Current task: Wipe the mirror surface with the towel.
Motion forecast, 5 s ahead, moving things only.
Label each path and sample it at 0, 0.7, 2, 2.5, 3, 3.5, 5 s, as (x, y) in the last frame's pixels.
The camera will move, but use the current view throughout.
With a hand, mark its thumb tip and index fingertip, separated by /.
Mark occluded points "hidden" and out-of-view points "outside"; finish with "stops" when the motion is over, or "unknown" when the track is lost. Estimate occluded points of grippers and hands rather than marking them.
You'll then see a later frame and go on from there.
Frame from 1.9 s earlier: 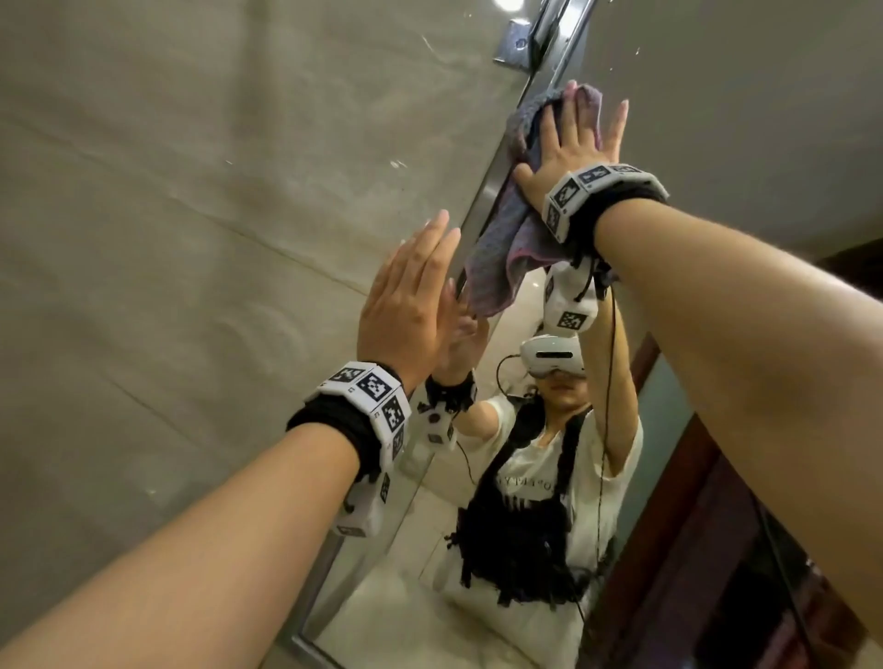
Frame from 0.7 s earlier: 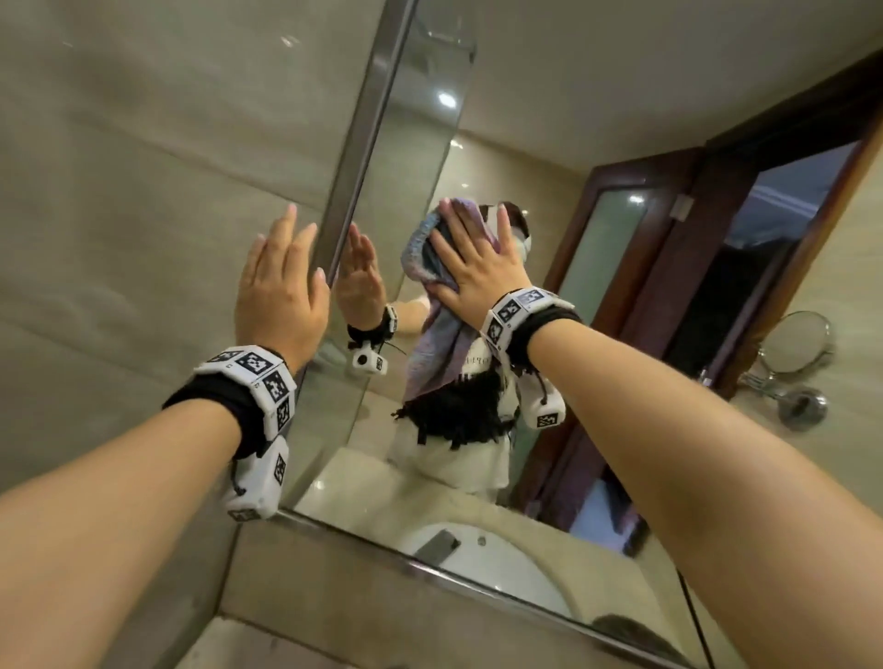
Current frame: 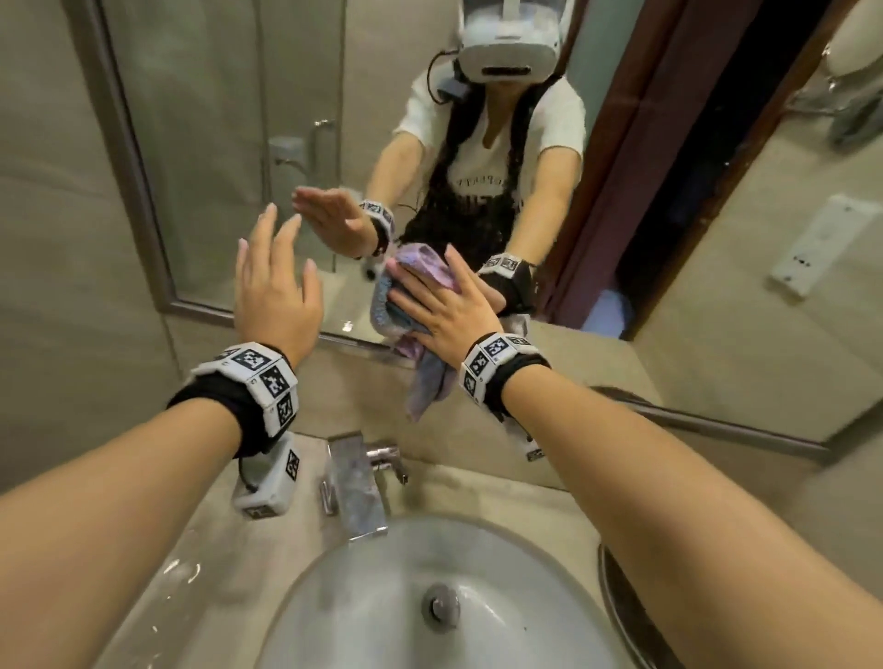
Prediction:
purple and blue towel: (418, 314) (780, 407) (558, 295) outside (848, 216) (808, 140) outside
left hand: (307, 262)/(293, 219) (640, 354)/(629, 321) (500, 250)/(490, 210) (746, 214)/(742, 161) (694, 122)/(677, 73) (713, 52)/(693, 5) outside
right hand: (404, 324)/(389, 280) (753, 408)/(798, 362) (543, 330)/(543, 265) (852, 216)/outside (793, 220)/outside (732, 164)/(762, 66) outside

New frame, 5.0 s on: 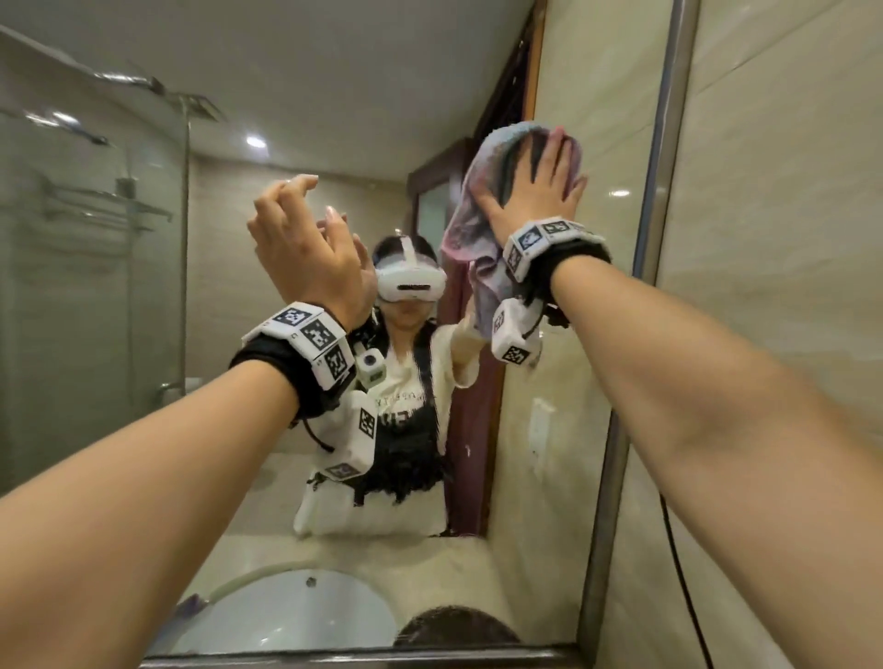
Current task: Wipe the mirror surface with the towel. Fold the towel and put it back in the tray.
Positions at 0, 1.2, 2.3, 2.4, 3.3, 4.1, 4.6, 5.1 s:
purple and blue towel: (499, 207) outside outside outside outside outside outside outside
left hand: (331, 214)/(312, 186) outside outside outside outside outside outside outside
right hand: (472, 192)/(528, 138) (436, 633)/(464, 657) outside outside unknown

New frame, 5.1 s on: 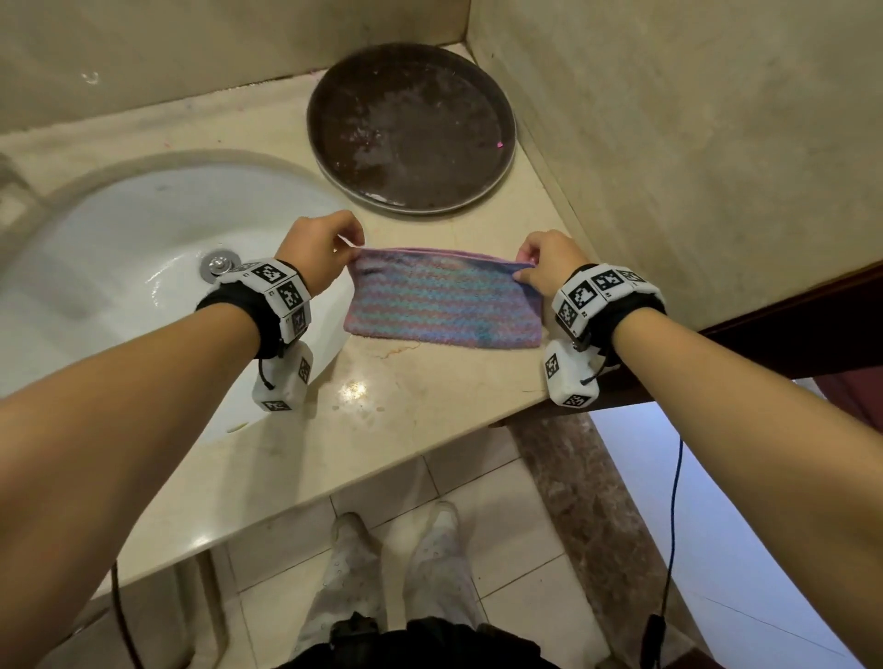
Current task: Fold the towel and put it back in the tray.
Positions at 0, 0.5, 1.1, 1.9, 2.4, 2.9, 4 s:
purple and blue towel: (444, 297) (466, 161) (470, 312) (483, 319) (416, 292) (413, 305) (402, 106)
left hand: (356, 248)/(358, 242) (358, 177)/(371, 161) (418, 296)/(425, 295) (515, 262)/(521, 263) (358, 256)/(377, 256) (383, 263)/(380, 249) (373, 127)/(374, 122)
right hand: (515, 274)/(519, 267) (585, 183)/(599, 177) (565, 328)/(572, 335) (526, 337)/(531, 340) (363, 329)/(382, 340) (460, 272)/(457, 270) (455, 128)/(441, 123)

